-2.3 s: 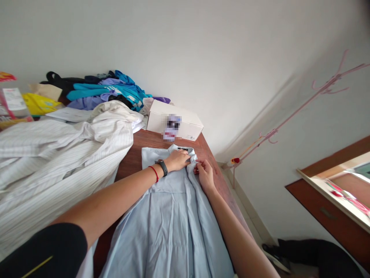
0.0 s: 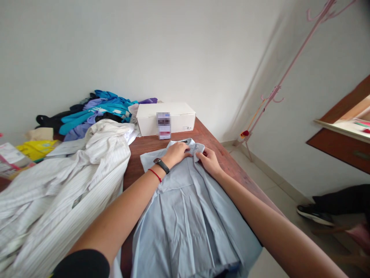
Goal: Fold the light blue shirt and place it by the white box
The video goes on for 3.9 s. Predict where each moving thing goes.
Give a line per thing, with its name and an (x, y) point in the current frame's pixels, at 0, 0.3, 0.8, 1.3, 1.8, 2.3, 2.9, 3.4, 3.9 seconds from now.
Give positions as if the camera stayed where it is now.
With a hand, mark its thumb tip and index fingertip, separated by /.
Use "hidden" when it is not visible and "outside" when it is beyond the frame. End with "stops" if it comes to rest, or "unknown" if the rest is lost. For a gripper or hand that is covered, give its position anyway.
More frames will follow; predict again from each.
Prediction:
left hand: (192, 154)/(190, 152) (190, 156)/(191, 151) (188, 150)/(189, 153) (186, 149)/(189, 151) (186, 149)/(190, 150) (187, 154)/(190, 152) (188, 152)/(193, 155) (186, 152)/(187, 149) (186, 144)/(188, 144)
right hand: (197, 154)/(195, 154) (198, 154)/(196, 154) (198, 154)/(197, 155) (198, 154)/(197, 155) (198, 153)/(197, 155) (197, 154)/(196, 155) (197, 154)/(196, 155) (196, 154)/(196, 155) (185, 164)/(182, 157)

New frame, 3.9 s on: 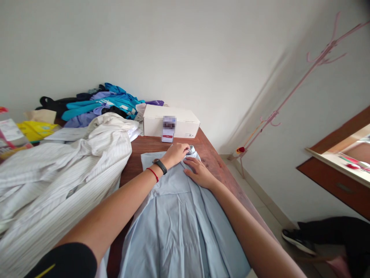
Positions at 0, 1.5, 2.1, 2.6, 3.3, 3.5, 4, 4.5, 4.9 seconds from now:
light blue shirt: (173, 209) (183, 212) (176, 208) (186, 214) (185, 210) (184, 209) stops
left hand: (188, 150)/(190, 151) (226, 224)/(218, 216) outside/(236, 252) outside/(254, 261) outside outside outside outside (167, 204)/(156, 185)
right hand: (185, 170)/(182, 162) (199, 174)/(200, 175) (197, 169)/(200, 164) (204, 162)/(206, 156) (204, 162)/(206, 157) (205, 162)/(206, 157) (206, 162)/(207, 153) (190, 171)/(190, 159) (189, 171)/(190, 158)

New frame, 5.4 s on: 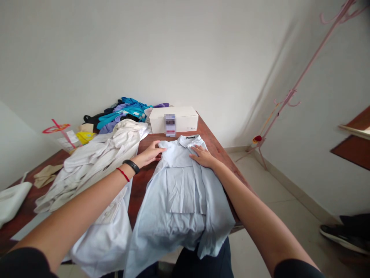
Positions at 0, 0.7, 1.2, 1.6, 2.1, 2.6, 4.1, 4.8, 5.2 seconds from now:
light blue shirt: (184, 185) (186, 185) (187, 185) (186, 186) (194, 190) (199, 190) stops
left hand: (167, 150)/(163, 143) (191, 161)/(192, 157) (167, 191)/(166, 175) (148, 222)/(153, 198) (177, 244)/(192, 232) (203, 273)/(214, 263) (176, 144)/(185, 142) (181, 145)/(183, 146) (182, 138)/(183, 139)
right hand: (190, 155)/(191, 147) (187, 151)/(185, 144) (186, 153)/(184, 154) (187, 152)/(185, 154) (189, 150)/(186, 149) (189, 150)/(188, 143) (185, 155)/(184, 148) (183, 157)/(182, 150) (185, 152)/(186, 144)

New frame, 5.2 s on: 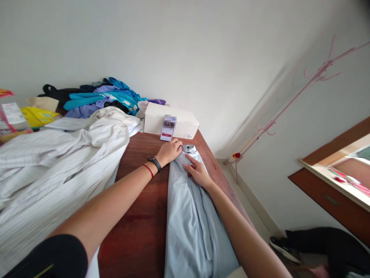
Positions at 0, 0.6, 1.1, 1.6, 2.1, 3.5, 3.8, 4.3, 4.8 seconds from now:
light blue shirt: (193, 210) (193, 209) (191, 209) (191, 208) (195, 207) (190, 208) (195, 209) (198, 207) (200, 207)
left hand: (181, 146)/(182, 147) (181, 146)/(182, 147) (179, 152)/(184, 153) (193, 166)/(189, 153) (205, 199)/(201, 177) unknown
right hand: (185, 164)/(185, 154) (186, 156)/(185, 154) (187, 157)/(191, 157) (193, 156)/(194, 157) (192, 161)/(190, 152) (195, 161)/(202, 157) (196, 163)/(200, 155) (204, 158)/(207, 151) unknown

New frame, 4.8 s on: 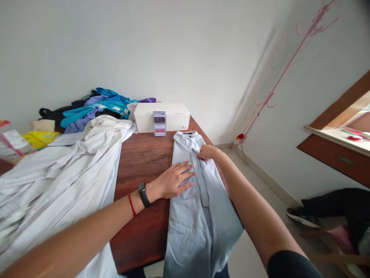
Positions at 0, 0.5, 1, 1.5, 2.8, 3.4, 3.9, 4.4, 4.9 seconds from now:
left hand: (192, 185)/(196, 174) (193, 194)/(198, 175) (204, 226)/(210, 195) (204, 224)/(209, 196) (202, 211)/(214, 200) (205, 223)/(214, 201) (204, 223)/(213, 200) (203, 215)/(203, 213) (204, 239)/(206, 228)

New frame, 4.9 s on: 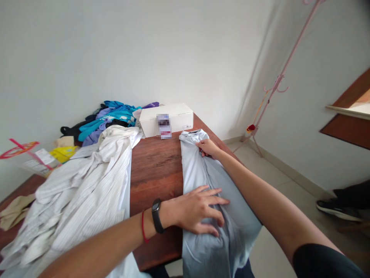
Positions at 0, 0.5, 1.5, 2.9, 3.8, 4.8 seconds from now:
left hand: (220, 237)/(221, 226) (212, 211)/(215, 214) (226, 246)/(237, 218) (213, 210)/(215, 183) unknown
right hand: (195, 144)/(200, 148) (191, 157)/(200, 158) (195, 156)/(202, 152) (195, 148)/(202, 150) stops

